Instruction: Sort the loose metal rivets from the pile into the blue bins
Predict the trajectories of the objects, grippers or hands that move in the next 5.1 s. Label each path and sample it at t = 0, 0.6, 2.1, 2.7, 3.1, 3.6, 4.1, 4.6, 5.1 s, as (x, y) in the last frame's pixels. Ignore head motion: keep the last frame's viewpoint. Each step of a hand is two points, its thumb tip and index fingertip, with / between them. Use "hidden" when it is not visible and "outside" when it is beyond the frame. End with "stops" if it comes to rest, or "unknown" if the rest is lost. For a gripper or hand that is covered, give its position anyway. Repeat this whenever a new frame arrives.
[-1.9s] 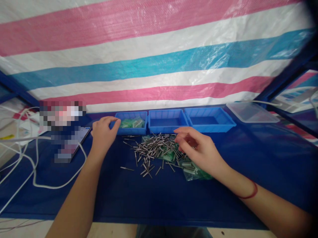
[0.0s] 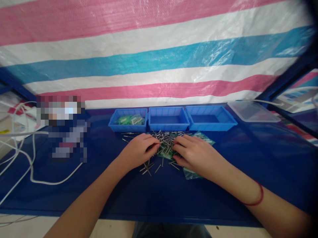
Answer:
small green bag of rivets: (167, 151) (167, 146) (167, 134) (167, 132) (167, 134) (159, 125) (134, 116) (130, 119) (130, 119)
left hand: (160, 147)/(161, 147) (163, 147)/(165, 138) (158, 137)/(158, 133) (156, 137)/(157, 134) (156, 136)/(157, 136) (149, 128)/(146, 127) (128, 121)/(128, 121) (153, 137)/(156, 136) (160, 145)/(162, 145)
right hand: (175, 154)/(176, 153) (177, 145)/(172, 145) (176, 135)/(176, 130) (177, 136)/(176, 134) (178, 136)/(177, 135) (177, 136)/(175, 131) (180, 137)/(176, 135) (174, 164)/(172, 161) (173, 160)/(174, 164)

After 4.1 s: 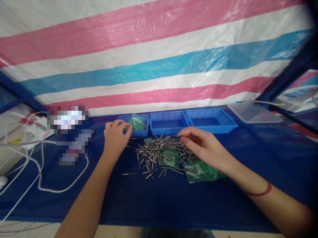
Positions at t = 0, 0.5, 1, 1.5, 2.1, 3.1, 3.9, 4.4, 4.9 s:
small green bag of rivets: (169, 158) (169, 158) (166, 157) (173, 143) (170, 138) (127, 127) (133, 126) stops
left hand: (131, 127)/(131, 127) (155, 143)/(159, 141) (162, 150)/(165, 149) (167, 152)/(167, 151) (160, 142)/(162, 139) (124, 127)/(119, 121) (159, 174)/(155, 151) (150, 149)/(149, 142) (147, 142)/(145, 142)
right hand: (182, 142)/(178, 140) (177, 169)/(175, 166) (176, 164)/(177, 169) (184, 137)/(185, 139) (180, 139)/(178, 138) (177, 145)/(175, 141) (169, 168)/(163, 166) (177, 147)/(176, 150) (168, 167)/(160, 159)

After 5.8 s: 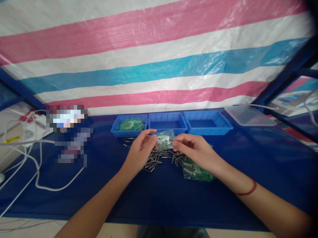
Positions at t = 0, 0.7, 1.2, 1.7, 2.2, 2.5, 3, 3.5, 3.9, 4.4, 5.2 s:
small green bag of rivets: (165, 139) (166, 140) (138, 123) (131, 126) stops
small green bag of rivets: (196, 170) (196, 170) (196, 170) (196, 170) (196, 170) (190, 172) (179, 148) (175, 143) (174, 147) (173, 143) (165, 140)
small green bag of rivets: hidden hidden hidden hidden hidden hidden (182, 152) (174, 175) stops
left hand: (157, 136)/(158, 135) (157, 145)/(159, 141) (130, 126)/(129, 120) (121, 126)/(117, 124) (145, 176)/(139, 150) (145, 171)/(135, 148) (151, 165)/(139, 142) (162, 164)/(150, 143) (164, 156)/(157, 138) (163, 147)/(164, 146) (158, 141)/(157, 133)
right hand: (172, 143)/(173, 149) (173, 143)/(173, 140) (178, 138)/(176, 131) (184, 139)/(181, 130) (205, 188)/(193, 169) (203, 180)/(191, 168) (182, 143)/(183, 145) (172, 138)/(175, 139) (176, 137)/(175, 139) (179, 134)/(177, 133) (175, 141)/(173, 136)

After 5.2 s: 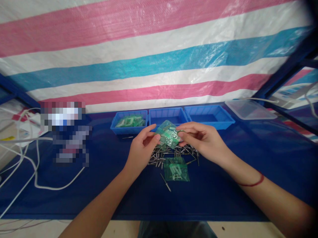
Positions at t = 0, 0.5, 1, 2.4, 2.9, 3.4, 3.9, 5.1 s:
small green bag of rivets: (168, 135) (134, 116) (133, 120) (131, 120) (131, 120) hidden hidden hidden
small green bag of rivets: (176, 170) (175, 169) (174, 171) (169, 136) (164, 133) (131, 121) stops
small green bag of rivets: hidden (160, 141) (160, 141) (160, 141) (160, 141) (160, 141) (159, 140) (167, 133)
left hand: (160, 137)/(158, 129) (127, 118)/(124, 113) (131, 122)/(127, 115) (159, 134)/(160, 136) (152, 132)/(153, 128) (121, 122)/(121, 119) (151, 145)/(157, 140) (156, 133)/(159, 134)
right hand: (178, 136)/(176, 131) (174, 176)/(176, 165) (177, 181)/(169, 172) (182, 128)/(177, 130) (181, 132)/(180, 124) (176, 142)/(173, 139) (167, 151)/(161, 145) (178, 132)/(175, 133)

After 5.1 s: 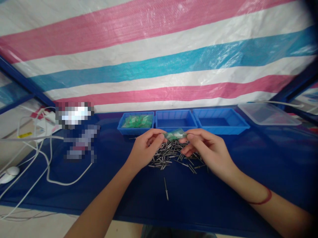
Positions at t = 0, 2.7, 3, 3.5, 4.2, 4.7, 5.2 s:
small green bag of rivets: (175, 136) (138, 122) stops
small green bag of rivets: hidden (208, 142) (199, 139) (189, 140) (178, 141) (182, 138) (181, 136)
left hand: (164, 135)/(166, 136) outside (192, 158)/(195, 149) (184, 150)/(184, 142) (183, 153)/(183, 148) (174, 140)/(176, 139) (173, 138)/(175, 137)
right hand: (187, 136)/(183, 137) (212, 146)/(214, 145) (199, 145)/(198, 141) (192, 146)/(183, 137) (187, 146)/(183, 146) (193, 141)/(188, 135) (189, 141)/(187, 140)

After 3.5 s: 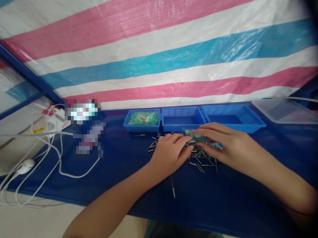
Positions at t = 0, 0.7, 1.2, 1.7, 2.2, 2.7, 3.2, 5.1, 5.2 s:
small green bag of rivets: (199, 138) (186, 138) (191, 136) (190, 133) (188, 135) (137, 107) (143, 119) stops
left hand: (193, 147)/(192, 140) (191, 151)/(191, 146) (182, 137)/(184, 136) (180, 136)/(183, 134) (181, 137)/(181, 129) (133, 112)/(130, 105) (135, 116)/(136, 111) (189, 159)/(189, 145) (192, 156)/(190, 138)
right hand: (201, 144)/(192, 135) (196, 144)/(191, 143) (203, 139)/(197, 132) (199, 138)/(196, 137) (197, 137)/(192, 133) (205, 131)/(201, 121) (204, 134)/(199, 129) unknown

